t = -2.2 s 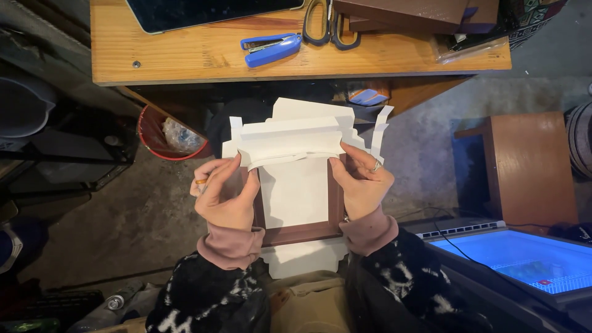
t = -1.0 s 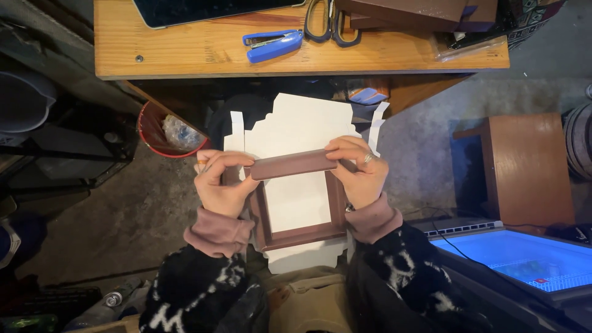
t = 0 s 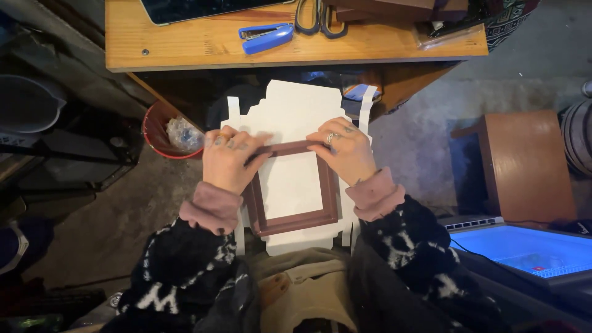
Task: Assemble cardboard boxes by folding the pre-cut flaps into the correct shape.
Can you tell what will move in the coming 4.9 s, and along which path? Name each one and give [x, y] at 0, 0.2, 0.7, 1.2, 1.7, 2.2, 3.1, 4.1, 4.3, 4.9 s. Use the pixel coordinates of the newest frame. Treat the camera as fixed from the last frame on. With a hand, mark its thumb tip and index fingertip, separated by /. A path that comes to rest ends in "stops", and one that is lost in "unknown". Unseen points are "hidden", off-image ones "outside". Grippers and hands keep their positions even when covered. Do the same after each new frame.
brown square box tray with white bottom: [291, 188] [292, 187] [297, 173] [300, 172] [297, 174] [296, 174] [291, 162] stops
left hand: [269, 150]/[266, 141] [266, 150]/[266, 145] [272, 146]/[269, 132] [275, 145]/[272, 133] [287, 146]/[283, 139] [276, 146]/[280, 139] [258, 156]/[247, 120] [277, 132]/[271, 129] [276, 129]/[271, 130] [266, 130]/[270, 128]
right hand: [311, 145]/[311, 139] [309, 142]/[307, 137] [325, 149]/[318, 149] [299, 135]/[301, 135] [306, 133]/[304, 134] [306, 132]/[307, 140] [329, 141]/[331, 133] [295, 127]/[297, 133] [305, 126]/[302, 129] [306, 127]/[305, 132]

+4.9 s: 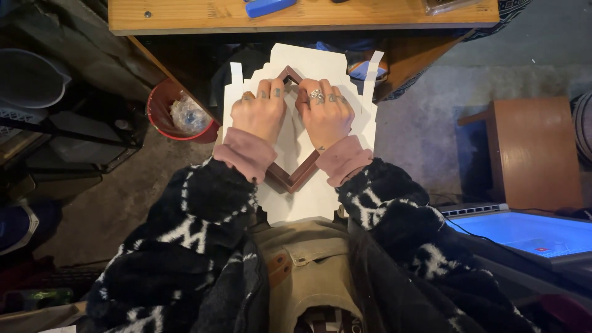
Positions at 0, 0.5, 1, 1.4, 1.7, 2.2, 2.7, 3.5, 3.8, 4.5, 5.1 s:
brown square box tray with white bottom: [290, 128] [289, 128] [290, 129] [296, 146] [296, 153] [275, 147] [283, 143] [273, 116] [266, 118] [148, 143] [254, 107]
brown box lid with gold CHOCOLATE print: hidden hidden hidden hidden hidden hidden hidden outside outside outside [361, 70]
left hand: [270, 93]/[273, 91] [268, 89]/[268, 91] [274, 95]/[269, 78] [251, 133]/[247, 120] [251, 145]/[248, 128] [227, 137]/[228, 127] [228, 139]/[235, 118] [230, 139]/[236, 113] [210, 126]/[242, 106] [179, 148]/[226, 138] [216, 133]/[226, 131]
right hand: [310, 87]/[309, 92] [297, 98]/[296, 94] [319, 106]/[323, 98] [344, 117]/[351, 101] [352, 120]/[349, 111] [329, 134]/[324, 109] [345, 131]/[333, 118] outside outside [452, 33]/[438, 35] [393, 119]/[377, 125]

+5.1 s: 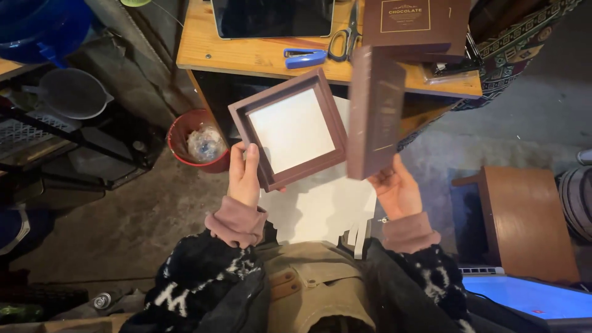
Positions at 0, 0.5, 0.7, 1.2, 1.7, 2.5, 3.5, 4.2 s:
brown square box tray with white bottom: [290, 130] [277, 173] [277, 176] hidden hidden [339, 195] hidden hidden
brown box lid with gold CHOCOLATE print: [376, 113] [315, 144] [314, 142] [324, 157] [344, 162] [336, 172] [308, 148] [249, 180]
left hand: [258, 145]/[263, 146] [261, 156]/[265, 143] [264, 157]/[273, 142] [303, 183]/[293, 150] [307, 197]/[300, 163] [322, 205]/[313, 177] [250, 152]/[247, 145] [202, 149]/[208, 156]
right hand: [398, 156]/[385, 159] [369, 164]/[358, 165] [365, 165]/[355, 162] [362, 171]/[356, 161] [370, 171]/[373, 152] [342, 205]/[367, 174] [346, 178]/[375, 143] [317, 172]/[305, 153]

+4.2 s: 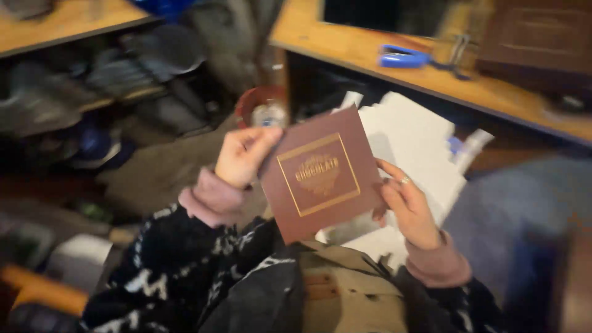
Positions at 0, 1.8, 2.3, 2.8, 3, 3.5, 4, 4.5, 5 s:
brown box lid with gold CHOCOLATE print: [317, 173] hidden outside hidden hidden hidden hidden hidden hidden
pre-cut cardboard blank, white with brown back: [398, 162] [398, 162] [398, 162] [398, 162] [398, 162] [388, 163] [386, 164] [388, 167] [402, 162]
right hand: [388, 186]/[380, 163] [396, 175]/[389, 163] [392, 182]/[386, 167] [413, 187]/[414, 172] [441, 200]/[460, 191] [422, 201]/[452, 188] [419, 197]/[461, 175] [426, 192]/[457, 181] [453, 192]/[458, 191]

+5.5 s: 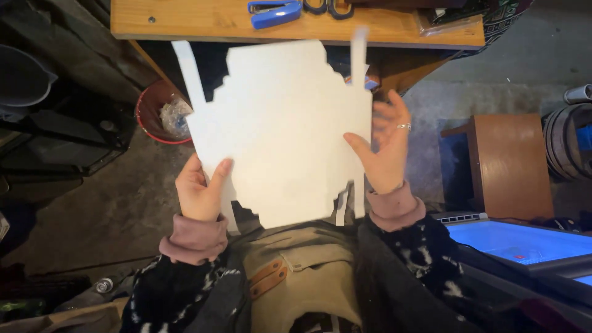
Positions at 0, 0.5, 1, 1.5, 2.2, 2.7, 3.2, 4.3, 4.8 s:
pre-cut cardboard blank, white with brown back: [282, 134] [287, 126] [285, 131] [288, 120] [296, 150] [295, 154] [293, 170] [290, 165] [296, 158]
left hand: [229, 159]/[220, 152] [230, 150]/[221, 140] [225, 155]/[217, 143] [238, 161]/[228, 148] [277, 124]/[271, 69] [267, 117]/[269, 98] [280, 153]/[286, 120] [291, 148]/[250, 105] [272, 109]/[274, 94]
right hand: [346, 136]/[392, 98] [307, 216]/[297, 179] [352, 160]/[396, 123] [351, 129]/[367, 115] [301, 109]/[299, 94] [311, 107]/[300, 95] [310, 137]/[293, 117] [290, 146]/[327, 101] [303, 105]/[308, 97]

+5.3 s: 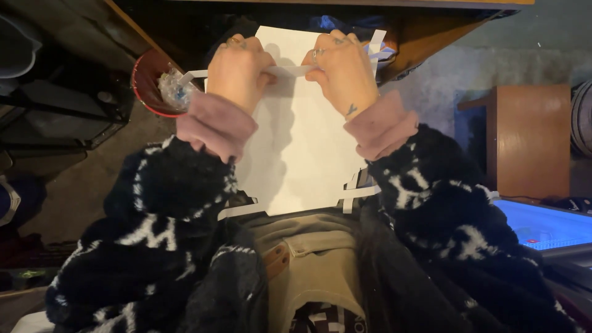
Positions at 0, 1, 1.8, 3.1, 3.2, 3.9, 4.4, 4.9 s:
left hand: [266, 73]/[269, 74] [276, 129]/[274, 89] [273, 81]/[273, 78] [280, 117]/[280, 83] [273, 120]/[277, 83] [276, 98]/[269, 83] [285, 100]/[287, 94] [276, 86]/[284, 93]
right hand: [307, 73]/[307, 69] [320, 108]/[301, 83] [307, 78]/[307, 75] [317, 98]/[303, 77] [326, 100]/[308, 78] [332, 94]/[337, 68] [303, 90]/[305, 91] [308, 82]/[304, 87]

